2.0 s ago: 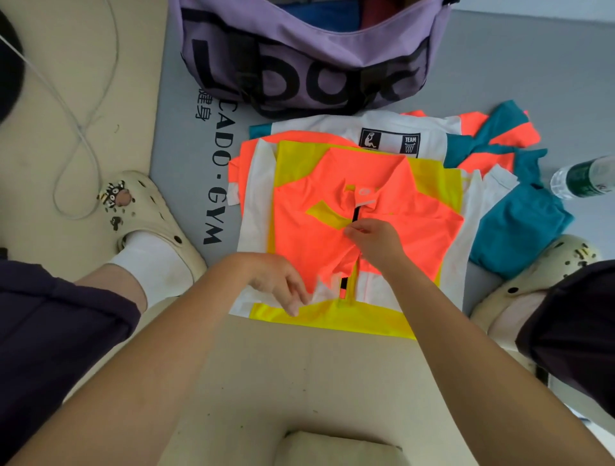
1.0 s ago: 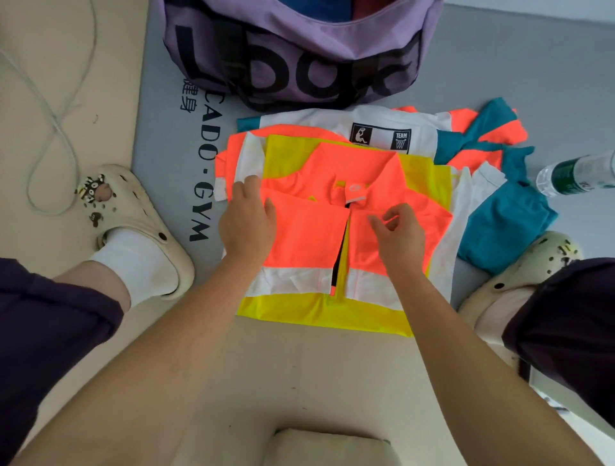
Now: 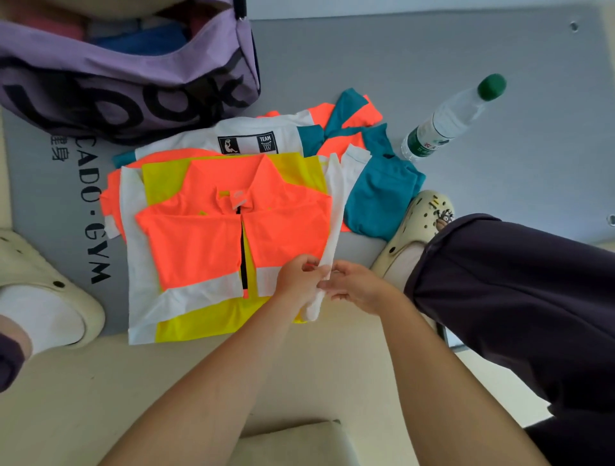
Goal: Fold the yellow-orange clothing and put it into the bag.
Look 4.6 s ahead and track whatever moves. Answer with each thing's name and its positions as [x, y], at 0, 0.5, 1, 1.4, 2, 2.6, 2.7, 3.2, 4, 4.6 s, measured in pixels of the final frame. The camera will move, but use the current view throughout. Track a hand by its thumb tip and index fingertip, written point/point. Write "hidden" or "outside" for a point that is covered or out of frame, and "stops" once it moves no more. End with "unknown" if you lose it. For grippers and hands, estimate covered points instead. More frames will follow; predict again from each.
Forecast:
yellow, orange and white shirt: [234, 248] [225, 244] [169, 254] [175, 250] [224, 258] [239, 264] [236, 256] [236, 253] [236, 239] [249, 239]
left hand: [328, 266]/[323, 268] [289, 262]/[281, 269] [142, 267]/[137, 270] [135, 280]/[129, 286] [200, 278]/[181, 293] [249, 222]/[214, 220] [241, 209]/[211, 212] [229, 204]/[203, 202] [205, 168]/[198, 155] [252, 188]/[237, 147]
right hand: [319, 287]/[314, 278] [306, 202]/[313, 207] [122, 209]/[131, 207] [220, 255]/[233, 266] [255, 224]/[270, 235] [301, 234]/[311, 229] [314, 209]/[322, 203] [307, 263]/[321, 263] [268, 217]/[281, 218] [309, 265]/[323, 256]

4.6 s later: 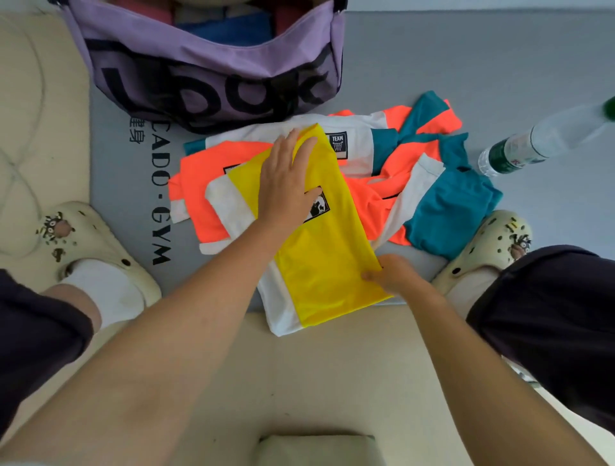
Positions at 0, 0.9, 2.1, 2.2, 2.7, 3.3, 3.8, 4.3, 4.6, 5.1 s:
yellow, orange and white shirt: [306, 240] [297, 237] [312, 249] [313, 248] [312, 238] [299, 220] [302, 204] [293, 206] stops
left hand: [319, 190]/[310, 147] [257, 289]/[254, 291] [282, 258]/[284, 250] [281, 256]/[281, 248] [257, 218]/[249, 199] [247, 203]/[246, 177] [250, 201]/[246, 188] [249, 192]/[237, 176] [244, 224]/[234, 234] [254, 203]/[239, 213]
right hand: [362, 274]/[375, 266] [365, 277]/[394, 282] [359, 249]/[355, 243] [363, 249]/[355, 239] [364, 220]/[370, 195] [352, 196]/[350, 176] [358, 176]/[358, 166] [353, 164]/[367, 157] [338, 218]/[356, 225] [336, 200]/[354, 201]

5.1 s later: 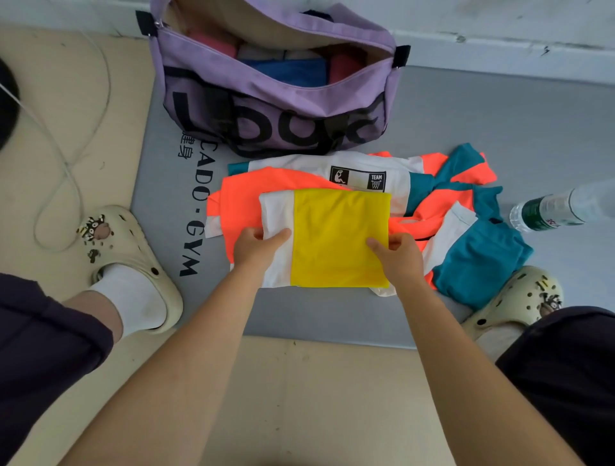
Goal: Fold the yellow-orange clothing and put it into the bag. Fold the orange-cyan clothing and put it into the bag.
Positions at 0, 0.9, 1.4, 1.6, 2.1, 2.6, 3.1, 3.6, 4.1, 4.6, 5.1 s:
yellow, orange and white shirt: [327, 238] [293, 106] [273, 51] [266, 62] [278, 59] [278, 59] [278, 59] [278, 59] hidden hidden hidden
orange and teal zip-neck shirt: [408, 229] [408, 229] [408, 229] [408, 229] [408, 229] [345, 225] [377, 253] hidden hidden hidden hidden
left hand: [288, 229]/[271, 236] [234, 90]/[229, 82] [238, 50]/[224, 47] [226, 48]/[211, 45] [233, 58]/[209, 67] [309, 178]/[310, 171] [364, 220]/[327, 227] unknown
right hand: [369, 236]/[384, 238] [360, 101]/[364, 111] [308, 66]/[316, 75] [307, 54]/[307, 65] [309, 76]/[337, 93] [355, 204]/[367, 196] [378, 226]/[402, 246] unknown

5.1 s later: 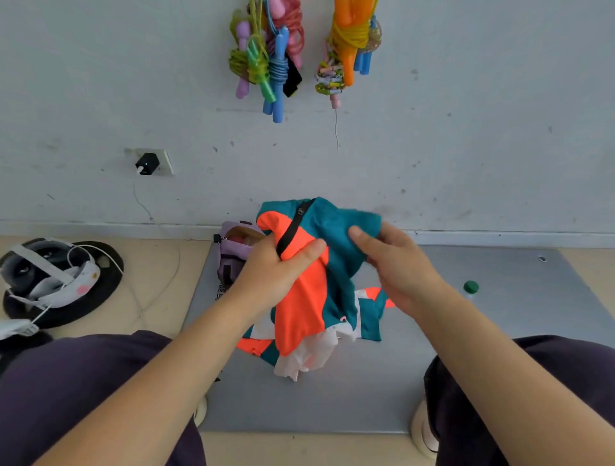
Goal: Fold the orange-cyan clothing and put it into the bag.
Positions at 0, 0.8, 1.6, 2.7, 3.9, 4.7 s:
orange and teal zip-neck shirt: [312, 283] [353, 317] [330, 316] [319, 345] [314, 315] [310, 391]
left hand: [323, 242]/[318, 243] [304, 248]/[313, 234] [292, 239]/[298, 250] [264, 282]/[275, 285] [260, 258]/[231, 273] [274, 328]/[261, 332]
right hand: [351, 231]/[341, 226] [399, 208]/[389, 212] [415, 210]/[408, 230] [396, 317]/[393, 314] [384, 257]/[388, 271] [349, 324]/[362, 327]

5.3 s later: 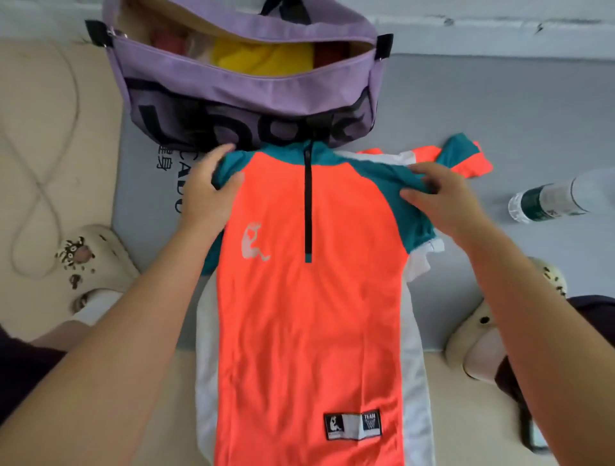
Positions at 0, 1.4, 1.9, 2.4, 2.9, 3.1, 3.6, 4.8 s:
orange and teal zip-neck shirt: [312, 307] [316, 312] [321, 317] [322, 308] [321, 300] [325, 308] [325, 303] [346, 240]
left hand: [239, 175]/[233, 151] [229, 270]/[239, 289] [220, 263]/[213, 267] [194, 266]/[196, 256] [188, 239]/[191, 242] [173, 250]/[174, 248] [252, 234]/[251, 224] [189, 97]/[84, 135]
right hand: [401, 194]/[403, 178] [401, 275]/[402, 294] [434, 256]/[430, 262] [444, 254]/[442, 248] [446, 237]/[451, 242] [463, 239]/[458, 237] [394, 233]/[399, 228] [521, 131]/[565, 130]

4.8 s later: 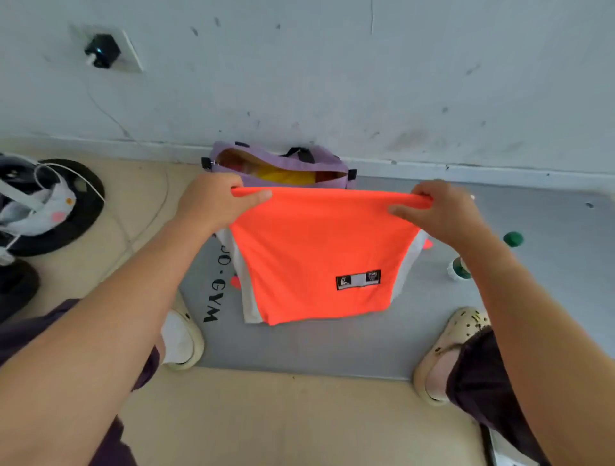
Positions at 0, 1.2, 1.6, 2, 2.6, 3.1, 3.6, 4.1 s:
orange and teal zip-neck shirt: [327, 250] [316, 310] [315, 307] [315, 305] [316, 294] stops
left hand: [270, 191]/[231, 202] [281, 310]/[278, 290] [271, 282]/[264, 275] [283, 273]/[271, 283] [297, 260]/[291, 250] [339, 336]/[336, 304] [239, 340]/[229, 339] [224, 352]/[224, 356]
right hand: [393, 208]/[412, 209] [352, 308]/[357, 295] [369, 288]/[373, 281] [347, 276]/[352, 278] [356, 259]/[366, 260] [426, 278]/[436, 277] [387, 346]/[394, 353] [415, 349]/[411, 354]

